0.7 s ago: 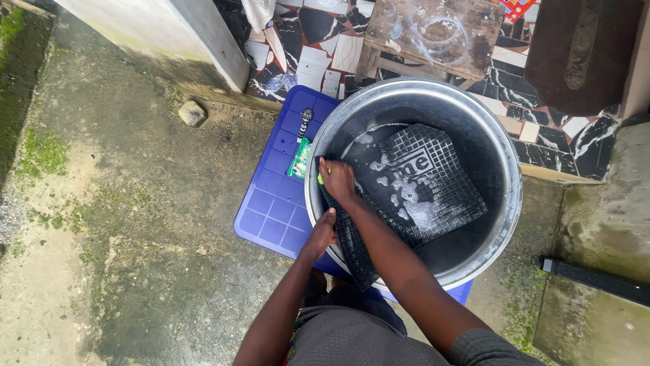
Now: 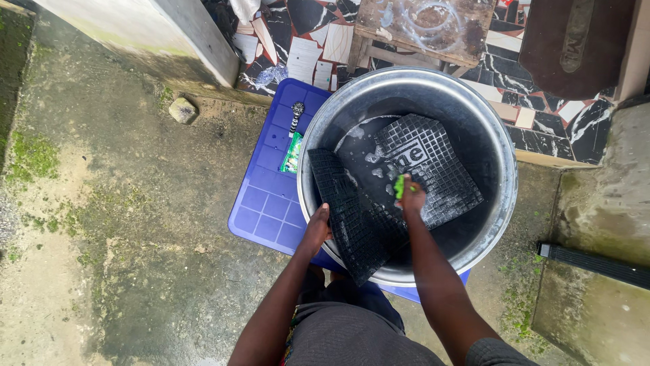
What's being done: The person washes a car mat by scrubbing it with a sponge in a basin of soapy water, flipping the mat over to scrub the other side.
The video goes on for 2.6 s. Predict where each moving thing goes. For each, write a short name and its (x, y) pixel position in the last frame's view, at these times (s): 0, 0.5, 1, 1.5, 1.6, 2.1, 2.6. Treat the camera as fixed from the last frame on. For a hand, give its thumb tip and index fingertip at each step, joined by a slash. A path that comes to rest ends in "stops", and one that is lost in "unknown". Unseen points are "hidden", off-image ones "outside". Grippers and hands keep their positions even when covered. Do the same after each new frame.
green sponge: (400, 187) (383, 181) (371, 187) (323, 166) (320, 156) (325, 195) (352, 252)
right hand: (406, 173)/(404, 183) (377, 185)/(389, 173) (379, 174)/(366, 179) (321, 160)/(327, 159) (318, 150)/(323, 149) (325, 188)/(330, 190) (350, 245)/(356, 249)

